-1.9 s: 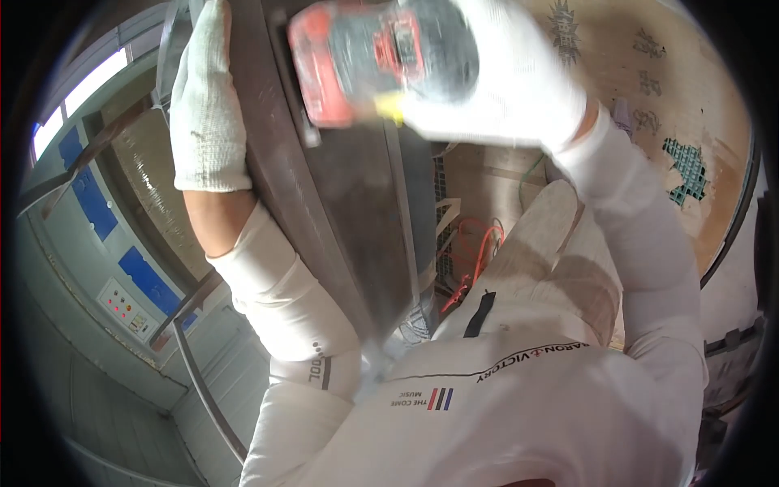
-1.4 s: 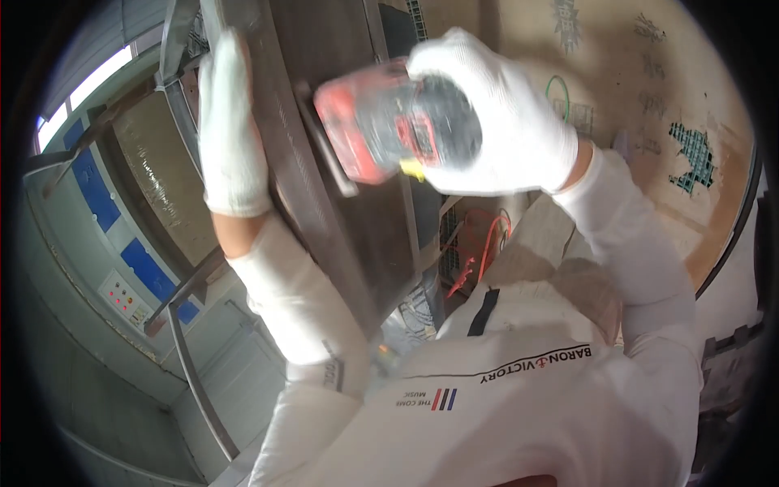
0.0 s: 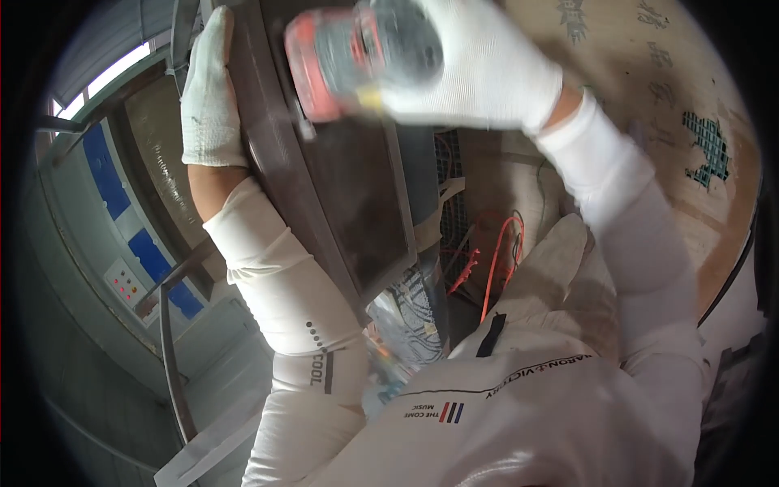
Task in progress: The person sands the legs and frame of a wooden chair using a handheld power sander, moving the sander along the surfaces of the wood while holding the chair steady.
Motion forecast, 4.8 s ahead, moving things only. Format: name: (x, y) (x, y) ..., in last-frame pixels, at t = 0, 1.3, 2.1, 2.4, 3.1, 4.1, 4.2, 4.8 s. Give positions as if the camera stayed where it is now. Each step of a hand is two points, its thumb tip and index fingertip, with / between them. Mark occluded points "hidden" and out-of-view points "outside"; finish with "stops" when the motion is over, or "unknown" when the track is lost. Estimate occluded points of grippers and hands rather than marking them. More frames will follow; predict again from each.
red and gray power sander: (359, 58) (398, 244) (384, 191) (350, 54) (400, 123) (416, 210) (419, 221) (416, 237)
left hand: (205, 7)/outside (228, 17)/(241, 3) (224, 17)/(232, 2) outside (250, 68)/(250, 60) (328, 248)/(304, 228) stops
right hand: (378, 78)/(371, 33) (420, 277)/(423, 228) (402, 214)/(408, 151) (363, 44)/outside (405, 160)/(433, 76) (420, 217)/(448, 182) (424, 235)/(447, 200) (425, 253)/(444, 216)

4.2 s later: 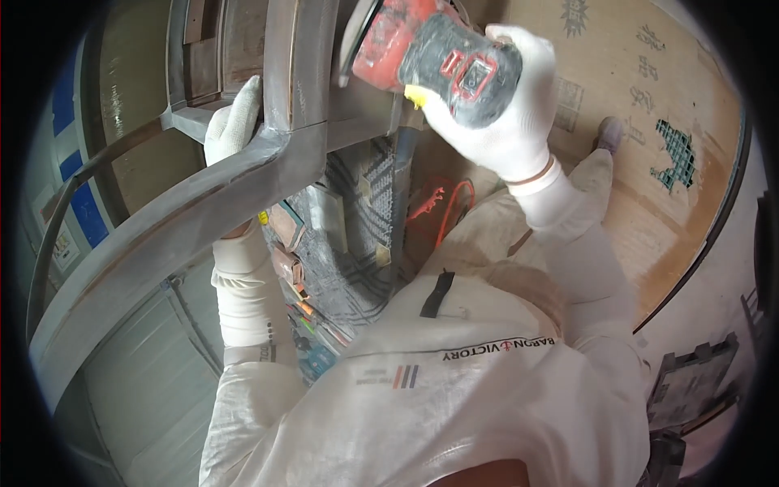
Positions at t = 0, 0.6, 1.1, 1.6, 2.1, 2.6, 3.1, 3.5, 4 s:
red and gray power sander: (426, 61) (420, 75) (420, 72) (422, 81) (418, 92) (442, 54) (425, 81) (419, 93) (528, 26)
left hand: (275, 118)/(257, 80) (272, 122)/(255, 82) (275, 119)/(254, 80) (274, 118)/(254, 81) (272, 119)/(253, 81) (272, 116)/(254, 79) (279, 118)/(260, 82) (290, 114)/(278, 104) (402, 251)/(409, 247)
right hand: (420, 92)/(476, 33) (417, 113)/(472, 43) (419, 104)/(468, 36) (424, 114)/(455, 64) (423, 122)/(463, 61) (436, 94)/(472, 51) (428, 109)/(477, 56) (415, 128)/(470, 71) (543, 28)/(567, 29)

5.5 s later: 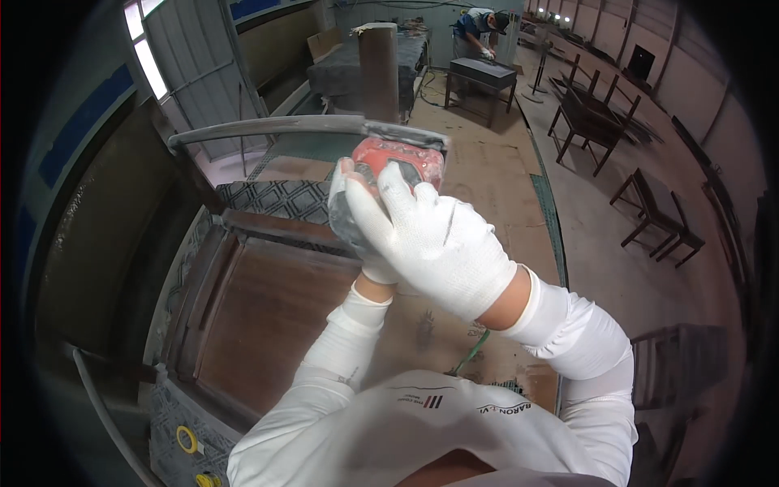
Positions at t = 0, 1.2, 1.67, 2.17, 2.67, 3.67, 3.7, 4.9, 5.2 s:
red and gray power sander: (387, 177) (384, 119) (397, 202) (397, 209) (395, 204) (396, 245) (397, 247) (403, 278) (401, 299)
left hand: (423, 197)/(359, 167) (418, 115)/(387, 104) (427, 199)/(369, 182) (416, 220)/(378, 201) (416, 210)/(378, 192) (426, 254)/(377, 244) (427, 260)/(377, 251) (388, 310)/(383, 297) (371, 295)/(413, 291)
right hand: (409, 220)/(364, 169) (408, 176)/(361, 105) (407, 229)/(374, 199) (400, 237)/(366, 211) (408, 244)/(372, 209) (403, 270)/(374, 247) (404, 275)/(377, 253) (414, 315)/(420, 261) (409, 344)/(400, 293)

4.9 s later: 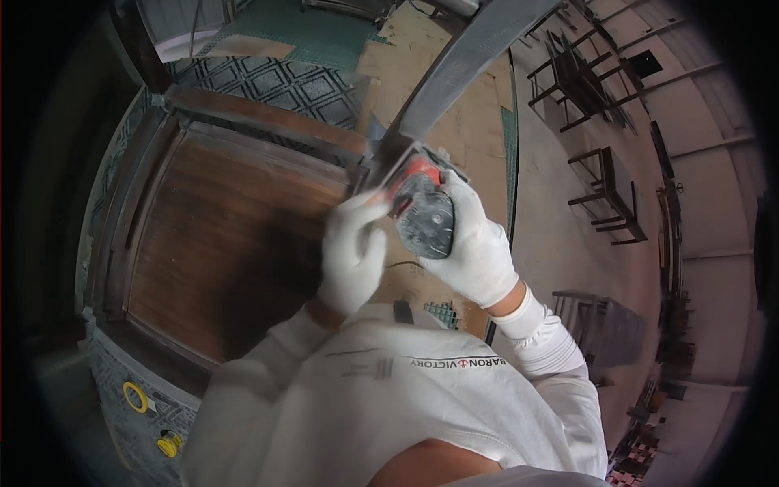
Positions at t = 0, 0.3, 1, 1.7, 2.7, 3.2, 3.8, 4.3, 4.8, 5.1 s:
red and gray power sander: (419, 195) (409, 219) (428, 168) (416, 175) (413, 184) (415, 182) (411, 180) (424, 186) (425, 187) (448, 191)
left hand: (383, 228)/(379, 211) (375, 211)/(422, 211) (413, 192)/(436, 180) (394, 191)/(416, 182) (389, 194)/(410, 193) (391, 192)/(411, 195) (372, 190)/(398, 181) (393, 198)/(414, 202) (392, 198)/(413, 189) (419, 198)/(433, 202)
right hand: (423, 240)/(446, 179) (405, 272)/(412, 213) (415, 230)/(417, 177) (400, 232)/(396, 184) (401, 239)/(399, 191) (404, 238)/(401, 193) (400, 238)/(386, 191) (412, 245)/(406, 201) (412, 242)/(404, 201) (418, 245)/(423, 204)

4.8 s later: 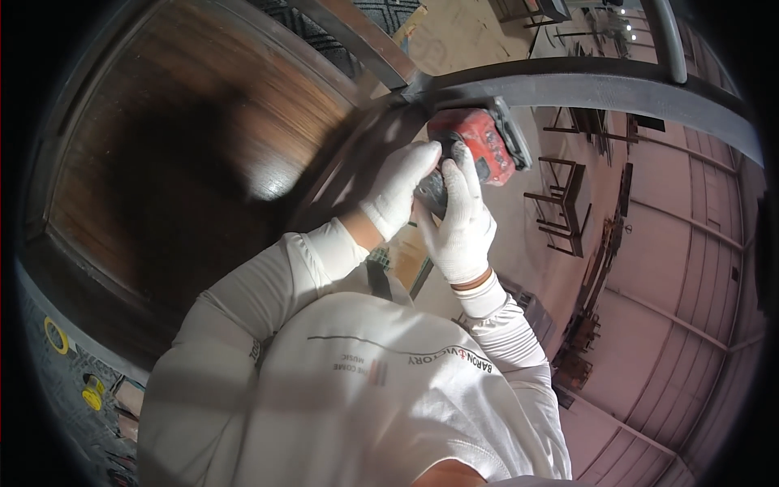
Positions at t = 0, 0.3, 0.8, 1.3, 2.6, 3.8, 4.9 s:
red and gray power sander: (469, 153) (491, 169) (482, 140) (630, 174) (581, 123) (699, 134) (620, 127)
left hand: (427, 147)/(449, 146) (457, 161)/(463, 169) (429, 135)/(450, 141) (627, 205)/(604, 175) outside outside unknown
right hand: (426, 202)/(446, 159) (433, 209)/(466, 172) (426, 199)/(448, 154) (529, 199)/(611, 173) (589, 154)/(601, 130) (664, 151)/(702, 146) (589, 143)/(638, 142)

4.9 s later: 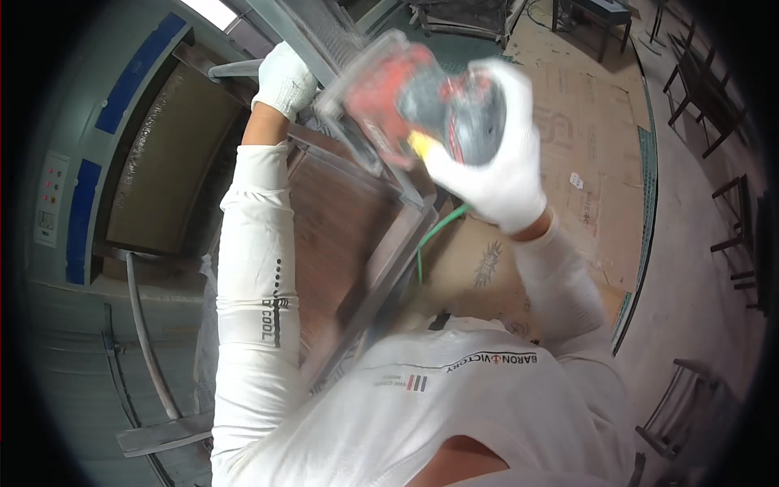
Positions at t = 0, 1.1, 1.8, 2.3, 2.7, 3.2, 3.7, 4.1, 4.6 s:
red and gray power sander: (414, 107) (441, 191) (437, 211) (437, 220) (447, 232) (440, 242) (455, 261) (500, 281) (445, 246)
left hand: (323, 50)/(332, 44) (292, 39)/(298, 35) (283, 24)/(292, 25) (268, 47)/(265, 41) (247, 49)/(245, 41) (224, 53)/(225, 44) unknown
right hand: (436, 140)/(491, 74) (442, 214)/(479, 176) (436, 235)/(473, 199) (438, 242)/(472, 206) (447, 243)/(475, 220) (446, 248)/(469, 226) (464, 265)/(478, 248) (508, 282)/(521, 262) (450, 269)/(474, 221)

